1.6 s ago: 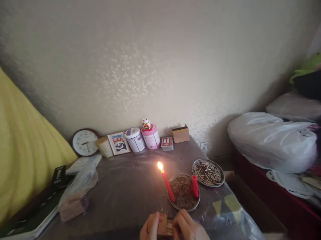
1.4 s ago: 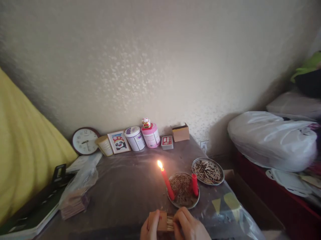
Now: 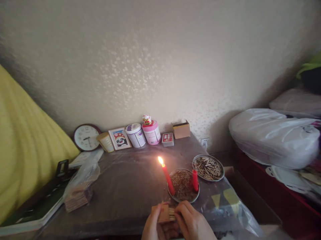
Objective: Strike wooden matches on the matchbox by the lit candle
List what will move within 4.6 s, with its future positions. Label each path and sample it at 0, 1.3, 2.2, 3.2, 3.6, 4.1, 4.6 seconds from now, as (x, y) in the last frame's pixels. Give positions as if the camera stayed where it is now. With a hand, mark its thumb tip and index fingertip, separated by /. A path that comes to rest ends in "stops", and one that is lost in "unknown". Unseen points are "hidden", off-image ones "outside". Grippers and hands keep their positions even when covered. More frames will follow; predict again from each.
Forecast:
small brown matchbox: (164, 213) (161, 213) (164, 215) (170, 226) (168, 227) (170, 228) (163, 228)
wooden match: hidden hidden (172, 208) (171, 206) (167, 207) (167, 209) (159, 205)
left hand: (161, 202)/(166, 203) (157, 201)/(164, 202) (158, 203)/(167, 205) (172, 210)/(175, 216) (172, 211)/(172, 218) (175, 212)/(172, 222) (166, 206)/(166, 216)
right hand: (180, 213)/(175, 218) (178, 210)/(176, 218) (177, 204)/(179, 215) (179, 207)/(176, 211) (174, 210)/(172, 216) (176, 210)/(176, 220) (178, 204)/(179, 217)

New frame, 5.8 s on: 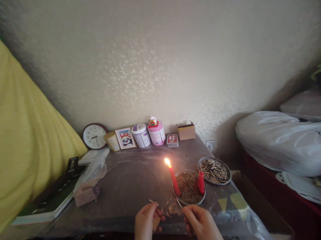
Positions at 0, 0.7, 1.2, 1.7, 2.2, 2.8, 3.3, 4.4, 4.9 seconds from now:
small brown matchbox: (156, 222) (156, 222) (156, 221) (170, 233) (171, 238) (173, 220) (173, 210) (170, 206) (170, 206)
wooden match: (180, 204) (179, 204) (179, 204) (175, 208) (175, 212) (177, 206) (182, 200) (180, 209) (180, 210)
left hand: (159, 201)/(159, 210) (159, 201)/(160, 210) (159, 200)/(159, 207) (171, 206)/(174, 213) (174, 209)/(176, 216) (167, 208)/(175, 203) (169, 212)/(174, 203) (169, 210)/(167, 201) (170, 211)/(168, 202)
right hand: (181, 206)/(185, 222) (180, 206)/(184, 221) (181, 206)/(185, 221) (177, 210)/(179, 226) (175, 215)/(175, 224) (176, 212)/(174, 218) (183, 204)/(181, 212) (186, 212)/(181, 216) (185, 214)/(179, 211)

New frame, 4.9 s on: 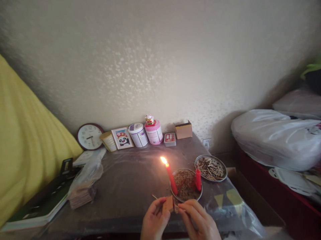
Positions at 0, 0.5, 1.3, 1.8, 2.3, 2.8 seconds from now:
small brown matchbox: (168, 205) (167, 206) (137, 197) stops
wooden match: (177, 208) (180, 204) (186, 199) (185, 200) stops
left hand: (167, 210)/(166, 200) (169, 212)/(166, 204) (134, 202)/(134, 196) (134, 198)/(135, 195) stops

